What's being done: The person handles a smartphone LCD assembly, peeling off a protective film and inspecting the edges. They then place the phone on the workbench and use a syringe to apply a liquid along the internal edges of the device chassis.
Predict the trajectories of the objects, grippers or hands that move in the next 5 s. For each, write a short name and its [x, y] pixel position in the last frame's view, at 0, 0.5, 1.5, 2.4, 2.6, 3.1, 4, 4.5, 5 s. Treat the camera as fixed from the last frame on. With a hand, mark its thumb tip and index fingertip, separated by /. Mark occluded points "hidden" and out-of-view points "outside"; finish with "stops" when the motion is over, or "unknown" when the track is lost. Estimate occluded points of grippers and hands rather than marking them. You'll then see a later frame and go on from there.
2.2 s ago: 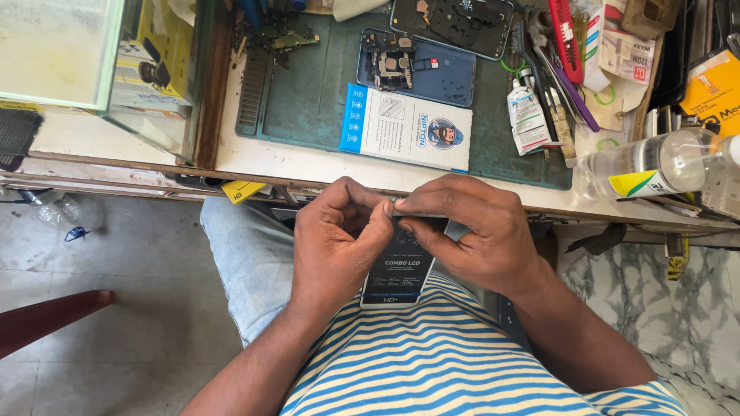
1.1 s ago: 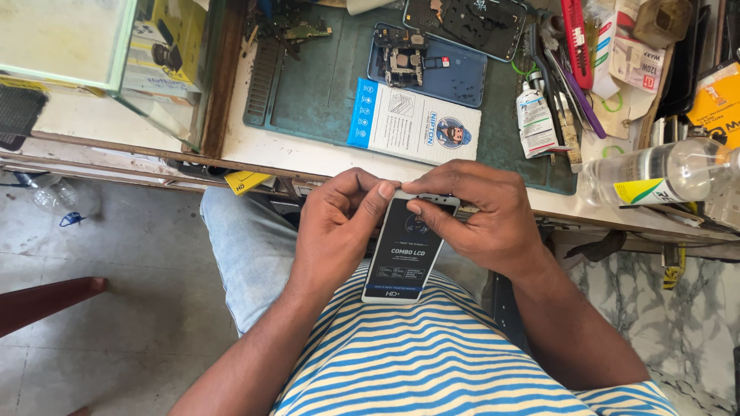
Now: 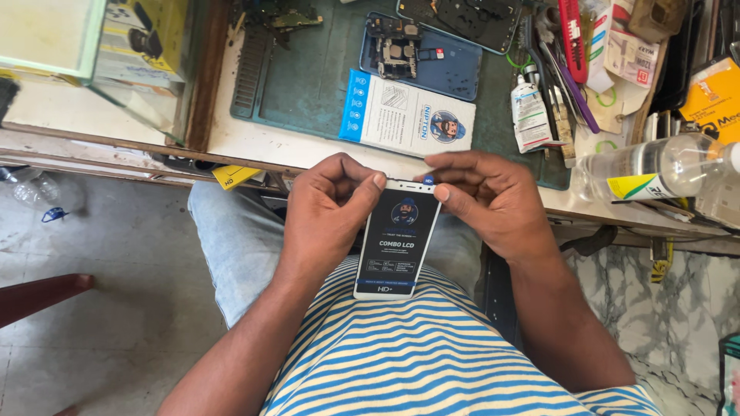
white smartphone with new LCD and open back: [397, 239] [400, 239] [409, 251] [419, 237] [420, 233] [421, 231] [425, 228] [419, 229] [416, 230]
left hand: [381, 178]/[379, 187] [382, 177]/[381, 188] [388, 211]/[446, 249] [428, 251]/[423, 209] [428, 248]/[425, 208] [425, 239]/[427, 211] [425, 232]/[431, 219] [402, 210]/[436, 197] [400, 202]/[438, 239]
right hand: [437, 193]/[430, 160] [450, 186]/[435, 165] [438, 209]/[433, 192] [453, 242]/[445, 225] [451, 236]/[446, 223] [448, 234]/[445, 220] [449, 228]/[444, 213] [443, 216]/[432, 192] [435, 200]/[425, 190]

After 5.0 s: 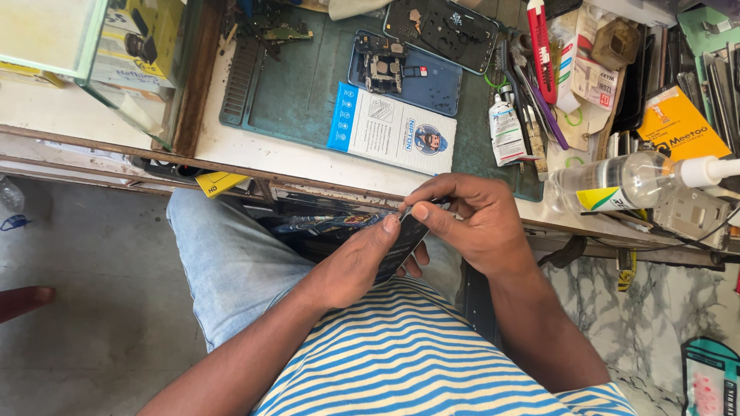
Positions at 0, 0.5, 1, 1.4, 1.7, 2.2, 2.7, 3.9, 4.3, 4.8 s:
white smartphone with new LCD and open back: [402, 240] [392, 237] [394, 240] [400, 245] [400, 244] [400, 245] [394, 242] [360, 195] [373, 186] [384, 176]
left hand: [388, 213]/[423, 249] [366, 187]/[423, 225] [369, 189]/[427, 227] [381, 202]/[424, 248] [382, 201]/[423, 251] [378, 199]/[426, 243] [362, 191]/[431, 224] [289, 159]/[386, 146] [309, 157]/[385, 150] [329, 150]/[376, 149]
right hand: [421, 212]/[411, 202] [419, 183]/[402, 165] [407, 179]/[396, 171] [408, 190]/[405, 185] [414, 188]/[407, 182] [405, 191]/[406, 183] [427, 181]/[411, 163] [382, 273]/[395, 237] [429, 230]/[418, 205] [416, 228]/[433, 199]

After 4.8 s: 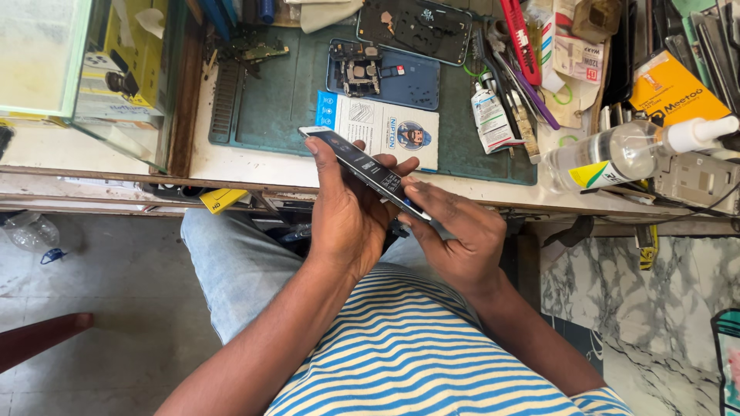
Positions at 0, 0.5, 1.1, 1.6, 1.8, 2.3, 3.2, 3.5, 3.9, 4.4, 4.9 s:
white smartphone with new LCD and open back: [364, 170] [363, 173] [362, 171] [363, 171] [361, 171] [361, 172] [378, 183] [381, 180] [383, 184] [398, 241] [397, 248]
left hand: [306, 150]/[359, 146] [304, 148]/[364, 150] [301, 148]/[359, 149] [303, 148]/[361, 150] [302, 149]/[361, 149] [300, 149]/[364, 149] [330, 175]/[407, 135] [338, 152]/[374, 128] [347, 151]/[375, 135] [383, 195]/[401, 193] [383, 204]/[400, 206]
right hand: [401, 216]/[411, 185] [404, 223]/[424, 210] [413, 217]/[426, 203] [407, 220]/[424, 196] [420, 213]/[421, 194] [423, 208]/[424, 192] [419, 221]/[403, 212] [424, 221]/[412, 206] [417, 225]/[409, 209] [423, 200]/[422, 183] [437, 199]/[432, 191]

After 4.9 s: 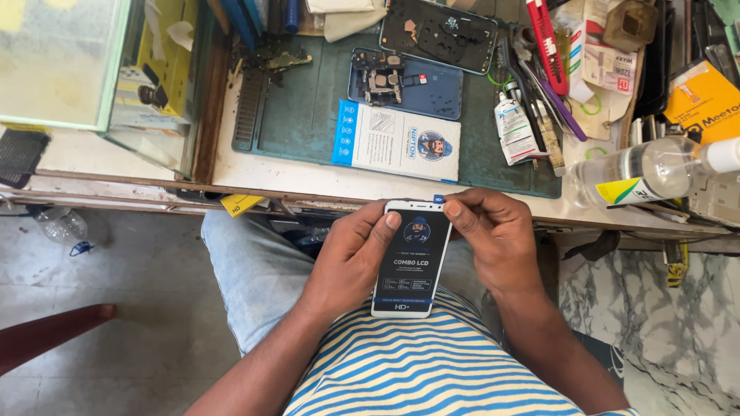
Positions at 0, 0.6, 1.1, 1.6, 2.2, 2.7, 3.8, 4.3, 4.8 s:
white smartphone with new LCD and open back: [410, 259] [408, 252] [393, 261] [381, 257] [368, 181] [383, 175] [404, 167] [393, 185] [393, 205]
left hand: [397, 216]/[414, 217] [393, 231]/[409, 219] [393, 221]/[411, 217] [368, 202]/[405, 221] [326, 140]/[366, 165] [347, 150]/[375, 153] [384, 165]/[395, 147] [369, 175]/[369, 126] [413, 219]/[391, 130]
right hand: [452, 209]/[447, 201] [462, 208]/[442, 200] [423, 225]/[417, 198] [411, 234]/[406, 212] [393, 297]/[410, 223] [412, 233]/[426, 205] [435, 208]/[430, 194] [427, 221]/[431, 198] [439, 216]/[438, 183]

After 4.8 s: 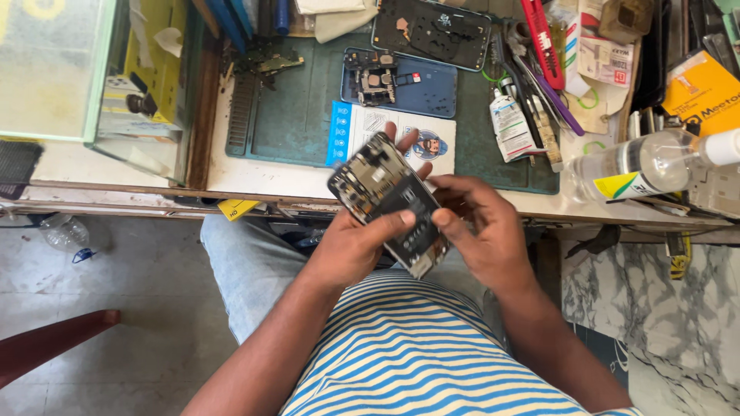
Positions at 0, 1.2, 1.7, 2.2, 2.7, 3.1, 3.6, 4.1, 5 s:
white smartphone with new LCD and open back: [391, 205] [424, 236] [427, 235] [427, 233] [426, 230] [405, 207] [400, 211] [393, 203] [396, 145]
left hand: [411, 218]/[387, 129] [411, 249]/[409, 238] [414, 250]/[409, 239] [414, 245]/[410, 236] [412, 244]/[410, 234] [396, 218]/[402, 204] [382, 208]/[395, 206] [377, 204]/[387, 206] [364, 199]/[362, 174]
right hand: [438, 215]/[436, 182] [425, 235]/[422, 209] [424, 234]/[424, 212] [423, 231]/[423, 210] [422, 225]/[421, 205] [421, 240]/[419, 212] [414, 247]/[414, 218] [394, 258]/[425, 186] [417, 191]/[412, 115]

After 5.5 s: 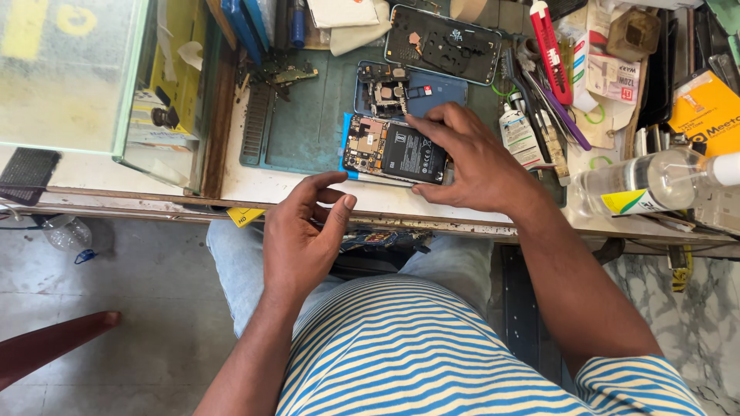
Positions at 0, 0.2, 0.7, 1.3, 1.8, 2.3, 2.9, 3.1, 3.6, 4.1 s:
small black speaker module: [383, 73] [383, 73] [383, 73] [383, 73] [385, 71] [457, 82] [443, 223] [447, 224] [453, 224] [491, 184]
left hand: [350, 196]/[344, 174] [347, 196]/[341, 174] [345, 189]/[343, 168] [327, 136]/[328, 139] [336, 137]/[328, 144] [341, 140]/[334, 144] [443, 228]/[435, 230] [442, 230]/[434, 234] [445, 231]/[436, 228] [446, 187]/[431, 138]
right hand: [419, 196]/[410, 117] [421, 193]/[416, 117] [446, 198]/[463, 133] [434, 104]/[428, 80] [398, 83]/[394, 62] [469, 98]/[473, 82] [447, 249]/[451, 227] [443, 266]/[459, 214] [445, 260]/[460, 211] [477, 217]/[495, 172]

